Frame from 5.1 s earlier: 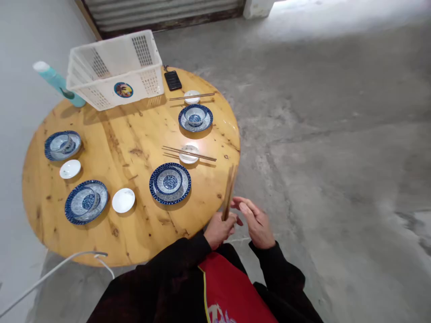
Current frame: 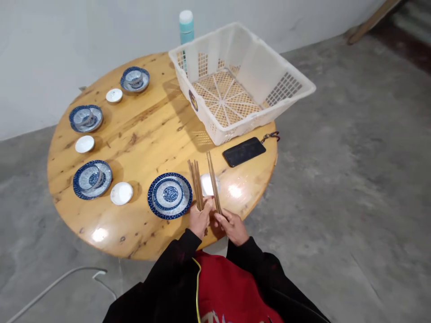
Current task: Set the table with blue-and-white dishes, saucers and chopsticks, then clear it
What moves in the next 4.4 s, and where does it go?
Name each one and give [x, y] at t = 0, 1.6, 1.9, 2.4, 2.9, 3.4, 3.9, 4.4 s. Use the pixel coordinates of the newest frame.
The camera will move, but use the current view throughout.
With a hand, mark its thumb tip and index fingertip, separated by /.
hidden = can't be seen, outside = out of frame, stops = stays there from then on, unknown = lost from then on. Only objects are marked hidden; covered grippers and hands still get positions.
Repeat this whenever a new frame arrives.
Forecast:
bundle of wooden chopsticks: [197, 189] [279, 188] [261, 187] [257, 165] [238, 152] [220, 157] [220, 151] [220, 152]
right hand: [215, 213]/[215, 222] [267, 189]/[258, 190] [250, 189]/[244, 189] [243, 175]/[240, 178] [239, 171]/[228, 169] [249, 160]/[240, 141] [247, 161]/[236, 146] [247, 161]/[236, 146]

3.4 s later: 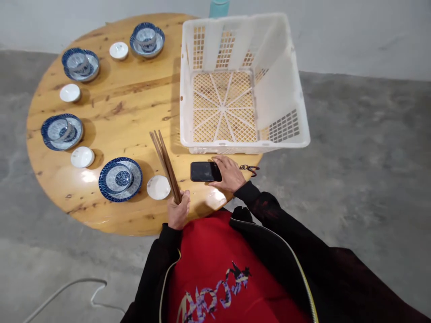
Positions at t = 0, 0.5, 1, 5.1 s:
bundle of wooden chopsticks: [169, 170] [175, 164] [176, 165] [248, 117]
left hand: [192, 190]/[187, 202] [197, 183]/[192, 196] [196, 186]/[192, 198] [185, 188]/[186, 185]
right hand: [208, 183]/[210, 160] [209, 182]/[207, 162] [209, 182]/[207, 163] [243, 119]/[246, 120]

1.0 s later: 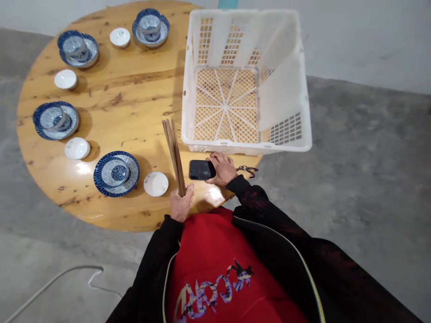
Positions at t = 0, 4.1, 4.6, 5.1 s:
bundle of wooden chopsticks: [175, 161] [250, 117] stops
left hand: [194, 184]/[189, 197] [183, 186]/[184, 183] stops
right hand: [206, 180]/[206, 161] [245, 119]/[248, 120] [247, 118]/[249, 119] [245, 116]/[247, 115]

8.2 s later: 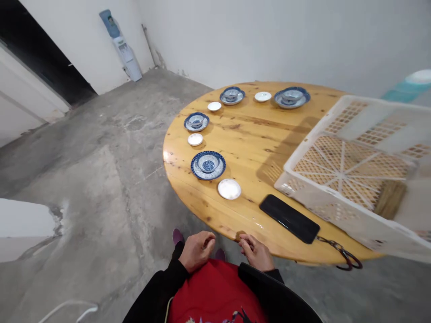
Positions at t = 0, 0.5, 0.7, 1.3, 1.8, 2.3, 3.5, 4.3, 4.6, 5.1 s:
left hand: [213, 240]/[217, 242] [139, 208]/[145, 208] [132, 200]/[138, 201] [128, 161]/[133, 165] [140, 136]/[144, 139] [146, 117]/[150, 121] [214, 78]/[213, 83] [232, 82]/[230, 85] [230, 79]/[234, 80] [200, 81]/[203, 86]
right hand: [241, 238]/[237, 238] [156, 212]/[157, 214] [149, 204]/[149, 206] [140, 160]/[140, 161] [145, 141]/[145, 142] [150, 129]/[151, 130] [180, 110]/[182, 114] [186, 111]/[188, 116] stops

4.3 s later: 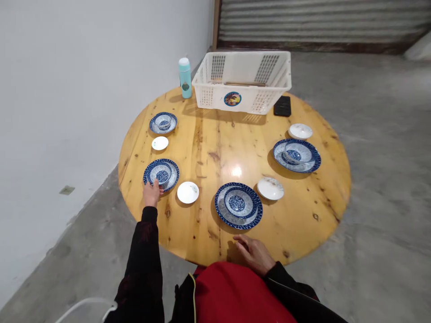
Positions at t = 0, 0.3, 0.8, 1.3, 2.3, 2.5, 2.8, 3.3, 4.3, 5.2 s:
blue-and-white bowl: [163, 121] [163, 121] [163, 121] [163, 121] [163, 121] [163, 121] [163, 121] [163, 121] [167, 136] [168, 178]
left hand: [157, 179]/[158, 183] [153, 182]/[148, 180] [170, 231]/[168, 228] [192, 249]/[192, 244] [133, 230]/[141, 226] [132, 215]/[139, 212] [134, 185]/[139, 187] [144, 136]/[146, 140] [152, 132]/[151, 136] [154, 167]/[159, 164]
right hand: [237, 242]/[231, 241] [234, 247]/[229, 246] [232, 250]/[226, 247] [231, 265]/[225, 264] [164, 253]/[164, 252] [163, 238]/[163, 239] [170, 233]/[168, 234] [165, 221]/[166, 223] [164, 198]/[170, 201] [169, 180]/[179, 178]

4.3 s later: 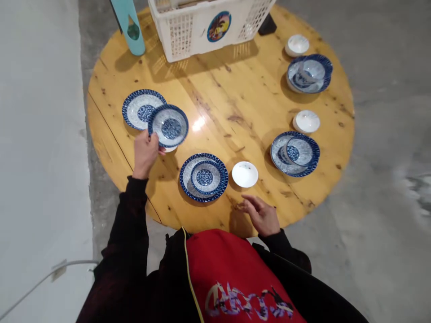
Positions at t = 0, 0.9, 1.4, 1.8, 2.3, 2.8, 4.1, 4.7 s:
blue-and-white bowl: [168, 127] [206, 176] [203, 173] [229, 190] [304, 230] [339, 226] [300, 145] [299, 145]
blue-and-white bowl: [205, 177] [203, 177] [202, 177] [227, 193] [304, 234] [339, 230] [302, 148] [301, 148]
left hand: [156, 134]/[159, 139] [194, 177]/[190, 169] [194, 173]/[195, 176] [217, 187]/[215, 179] [301, 229]/[294, 224] [340, 220]/[324, 218] [297, 149]/[285, 145] [301, 146]/[284, 142]
right hand: [244, 201]/[240, 198] [220, 177]/[222, 168] [217, 175]/[216, 178] [244, 194]/[238, 193] [325, 235]/[308, 228] [360, 228]/[339, 224] [319, 141]/[309, 133] [314, 139]/[306, 137]

